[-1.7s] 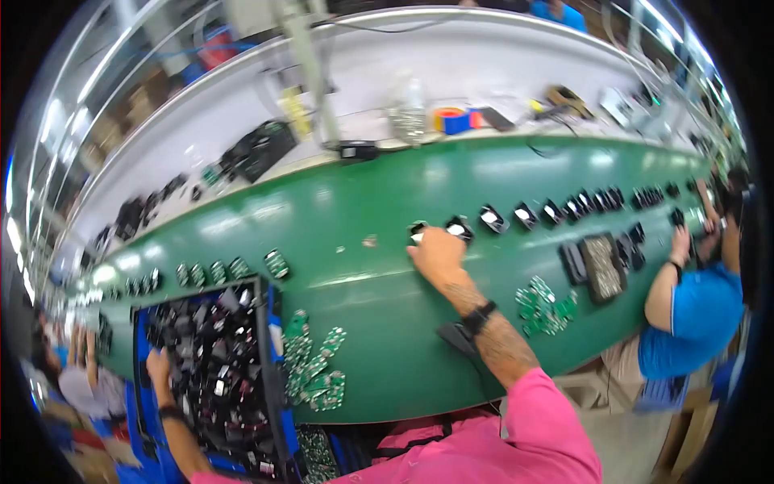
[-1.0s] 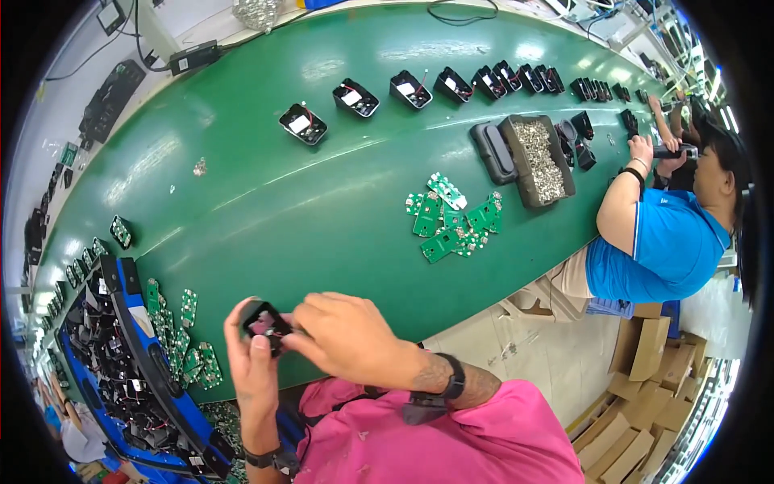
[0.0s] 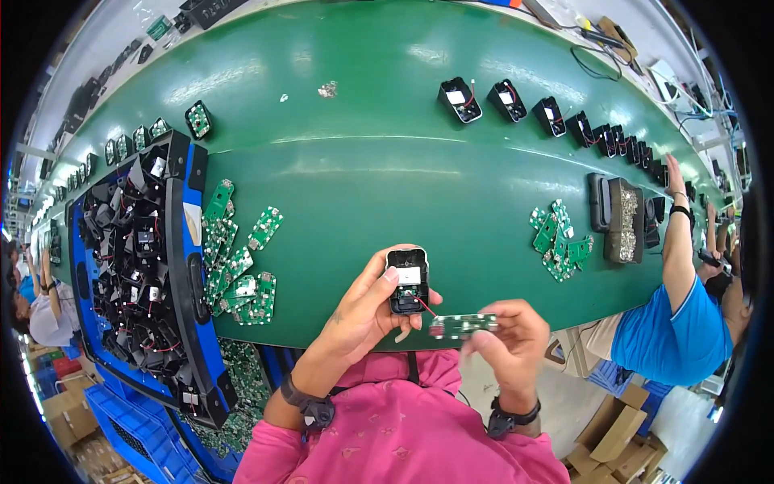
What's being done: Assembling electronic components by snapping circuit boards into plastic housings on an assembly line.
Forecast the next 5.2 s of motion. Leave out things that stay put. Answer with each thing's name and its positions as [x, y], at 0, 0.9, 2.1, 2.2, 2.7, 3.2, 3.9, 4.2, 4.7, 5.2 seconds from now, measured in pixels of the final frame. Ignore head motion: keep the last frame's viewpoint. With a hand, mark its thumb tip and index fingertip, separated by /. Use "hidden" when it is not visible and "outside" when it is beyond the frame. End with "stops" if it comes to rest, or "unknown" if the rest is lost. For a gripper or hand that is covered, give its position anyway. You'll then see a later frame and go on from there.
black plastic housing: [408, 281] [422, 294] [410, 302] [415, 300] [421, 306] [417, 305] [391, 280] [395, 283] [410, 286] [400, 281]
green circuit board: [463, 324] [422, 305] [418, 310] [421, 309] [428, 317] [425, 316] [413, 288] [414, 305] [413, 294] [400, 280]
left hand: [391, 266]/[412, 250] [423, 315]/[422, 264] [400, 325]/[407, 261] [401, 324]/[412, 261] [409, 333]/[431, 275] [406, 328]/[429, 276] [406, 309]/[396, 256] [407, 310]/[404, 264] [395, 304]/[401, 255] [391, 288]/[394, 253]
right hand: [481, 330]/[487, 309] [441, 306]/[436, 294] [430, 323]/[435, 321] [431, 323]/[436, 322] [437, 333]/[443, 331] [429, 327]/[434, 326] [418, 298]/[415, 296] [425, 287]/[420, 308] [423, 295]/[429, 300] [405, 281]/[407, 253]

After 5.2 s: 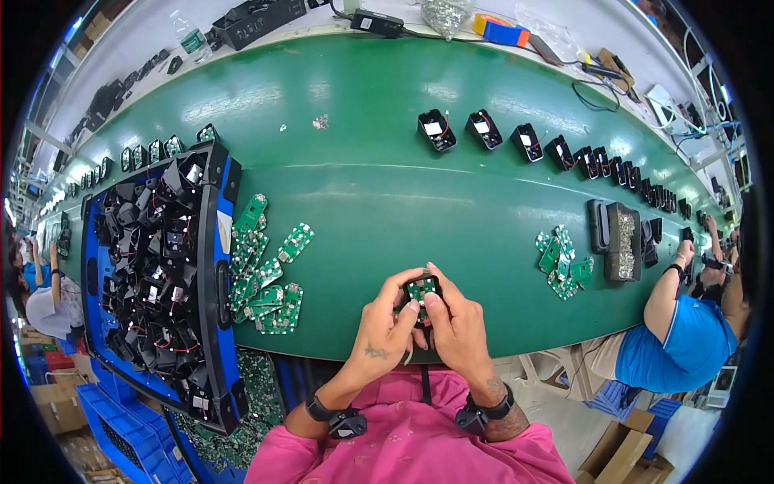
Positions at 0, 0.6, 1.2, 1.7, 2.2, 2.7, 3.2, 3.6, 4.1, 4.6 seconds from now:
black plastic housing: [422, 299] [339, 122] [330, 118] stops
black plastic housing: [437, 129] [426, 129] [409, 283] [436, 307] [429, 310] [435, 309] [433, 311] [413, 309] [404, 306] [403, 302]
green circuit board: [422, 298] [339, 120] [330, 117] stops
green circuit board: hidden hidden hidden [452, 303] [433, 317] [434, 316] [437, 315] [434, 310] [422, 310] [432, 287]
left hand: [415, 304]/[418, 273] [334, 121]/[328, 106] [405, 290]/[400, 253] [435, 326]/[442, 276] [429, 336]/[435, 277] [431, 331]/[436, 280] [434, 328]/[433, 282] [427, 329]/[421, 279] [430, 332]/[411, 272] [416, 326]/[409, 268]
right hand: [428, 297]/[430, 272] [420, 147]/[444, 140] [527, 271]/[552, 254] [483, 290]/[482, 315] [458, 307]/[466, 312] [443, 321]/[449, 319] [446, 318]/[452, 310] [445, 315]/[441, 302] [426, 300]/[429, 298] [458, 280]/[456, 270]

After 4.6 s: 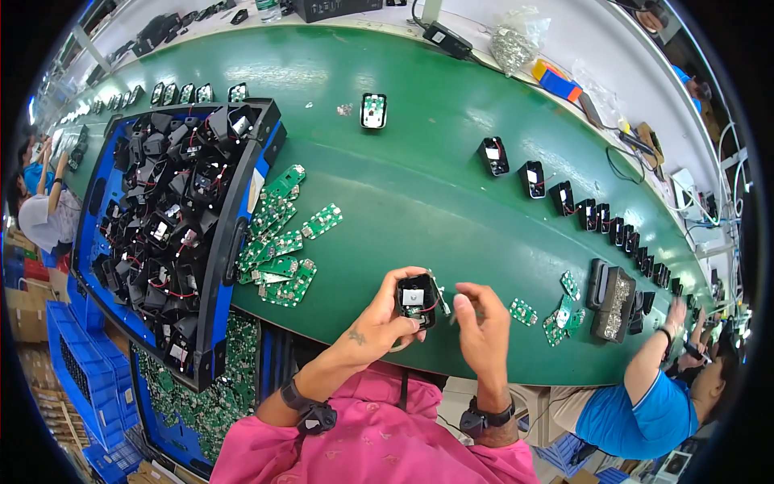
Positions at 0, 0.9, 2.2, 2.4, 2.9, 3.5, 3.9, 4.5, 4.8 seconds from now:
black plastic housing: [416, 300] [409, 301] [401, 308] [407, 306] [408, 302] [400, 300] [404, 298] [396, 296] [396, 298]
green circuit board: [439, 294] [416, 309] [404, 319] [409, 317] [409, 315] [408, 313] [407, 324] [396, 297] [396, 297]
left hand: [416, 326]/[422, 272] [407, 329]/[415, 280] [392, 335]/[404, 282] [393, 335]/[409, 286] [396, 326]/[408, 278] [405, 335]/[405, 277] [405, 317]/[406, 268] [391, 305]/[396, 267] [388, 299]/[396, 269]
right hand: [463, 294]/[462, 285] [423, 316]/[426, 285] [419, 333]/[421, 328] [420, 336]/[420, 329] [416, 329]/[418, 323] [422, 317]/[419, 317] [415, 316]/[418, 331] [408, 301]/[417, 309] [408, 297]/[410, 273]

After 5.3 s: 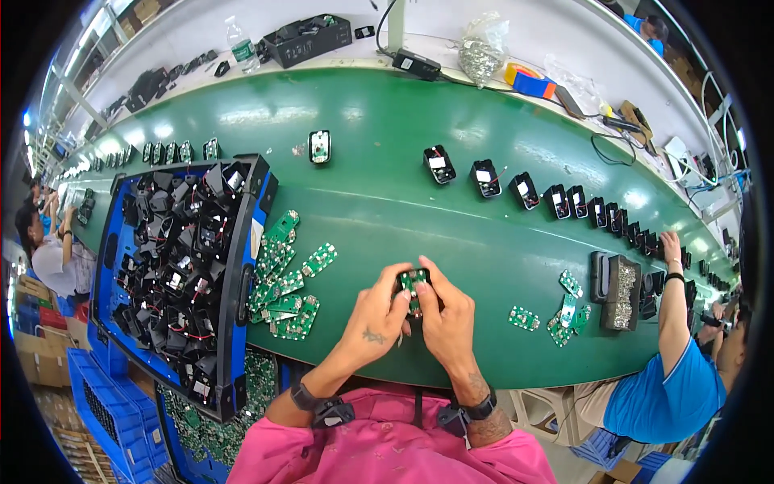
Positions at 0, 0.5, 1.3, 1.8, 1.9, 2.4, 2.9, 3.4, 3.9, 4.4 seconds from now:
black plastic housing: [414, 290] [356, 144] stops
black plastic housing: [439, 165] [439, 165] [442, 326] [453, 344] [454, 358] [457, 378] [455, 350] [457, 343] [446, 325] [449, 327]
green circuit board: [414, 289] [357, 143] stops
green circuit board: [524, 318] [524, 318] [524, 318] [489, 368] [499, 372] [473, 353] [455, 350] [452, 349] stops
left hand: [406, 293]/[410, 268] [386, 149]/[366, 128] [446, 347]/[444, 297] [457, 373]/[452, 316] [453, 391]/[457, 331] [452, 407]/[466, 360] [452, 367]/[461, 324] [447, 357]/[459, 314] [432, 350]/[441, 308] [434, 354]/[455, 318]
right hand: [422, 284]/[425, 257] [531, 322]/[532, 315] [492, 332]/[507, 322] [492, 393]/[494, 379] [505, 387]/[508, 376] [484, 365]/[488, 355] [470, 374]/[463, 360] [457, 356]/[459, 347] stops

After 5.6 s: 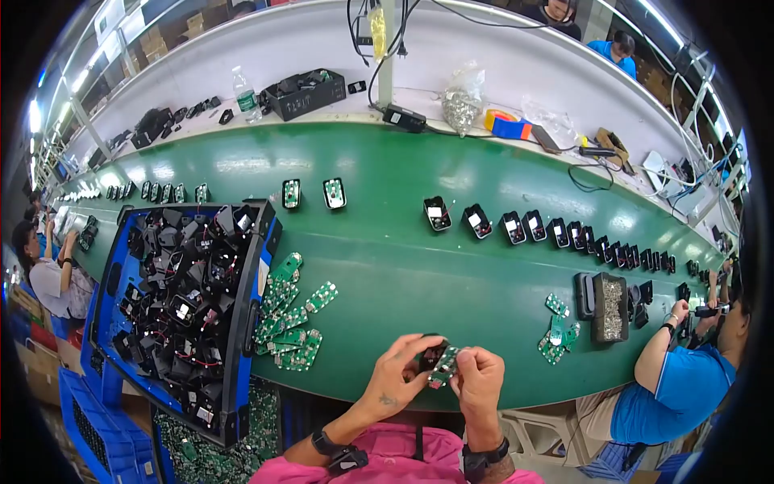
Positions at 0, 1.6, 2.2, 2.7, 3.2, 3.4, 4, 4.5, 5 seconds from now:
black plastic housing: [432, 356] [428, 318] [362, 191] stops
black plastic housing: [437, 214] [437, 214] [437, 214] [436, 277] [446, 338] [439, 336] [440, 337] [441, 337] [433, 333]
green circuit board: [444, 367] [428, 317] [362, 190] stops
green circuit board: [558, 305] [558, 305] [558, 305] [561, 298] [467, 329] [463, 342] [439, 347] stops
left hand: [430, 374]/[436, 339] [414, 316]/[422, 290] [378, 200]/[361, 167] [454, 301]/[435, 253] [457, 363]/[442, 309] [452, 363]/[436, 311] [447, 360]/[440, 315] [439, 354]/[441, 320] [431, 355]/[434, 322]
right hand: [458, 353]/[453, 367] [430, 316]/[432, 295] [522, 349]/[533, 337] [557, 309]/[567, 304] [484, 321]/[471, 335] [482, 331]/[471, 350] [452, 345]/[460, 361] [451, 349]/[447, 343] [450, 358]/[450, 356]

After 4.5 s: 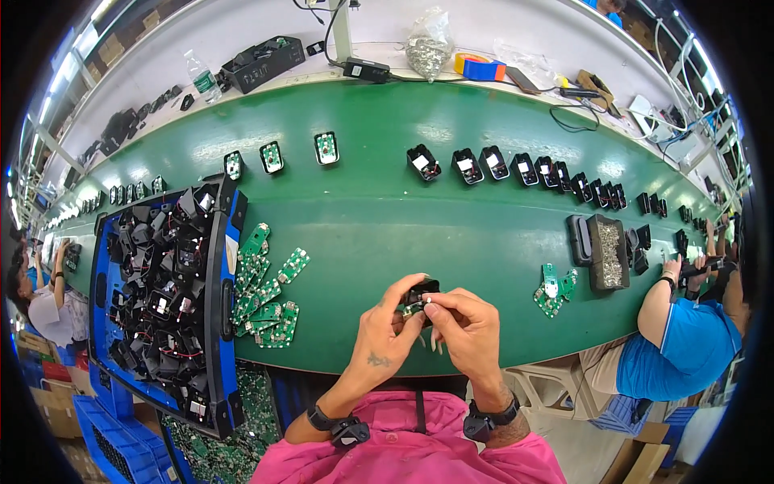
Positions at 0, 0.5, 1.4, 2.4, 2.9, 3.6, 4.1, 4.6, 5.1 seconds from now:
black plastic housing: [420, 295] [405, 292] [406, 290] [408, 314] [403, 319] [393, 298] [332, 153] [338, 151] [338, 151]
black plastic housing: [423, 163] [423, 163] [423, 163] [423, 163] [423, 163] [423, 163] [423, 163] [397, 165] [454, 282]
green circuit board: [415, 307] [414, 307] [420, 298] [411, 325] [407, 320] [393, 296] [332, 152] [338, 150] [338, 150]
green circuit board: [549, 280] [549, 280] [549, 280] [549, 280] [549, 280] [549, 280] [549, 280] [553, 276] [492, 302]
left hand: [419, 314]/[417, 276] [409, 316]/[407, 279] [422, 314]/[417, 270] [413, 318]/[420, 282] [397, 334]/[400, 294] [389, 303]/[389, 273] [329, 157]/[318, 135] [400, 188]/[379, 155] [449, 315]/[438, 255]
right hand: [431, 308]/[426, 301] [430, 318]/[430, 316] [443, 305]/[444, 298] [433, 309]/[440, 318] [415, 317]/[427, 325] [400, 294]/[400, 264] [483, 311]/[486, 300] [548, 283]/[556, 281] [508, 305]/[504, 308]

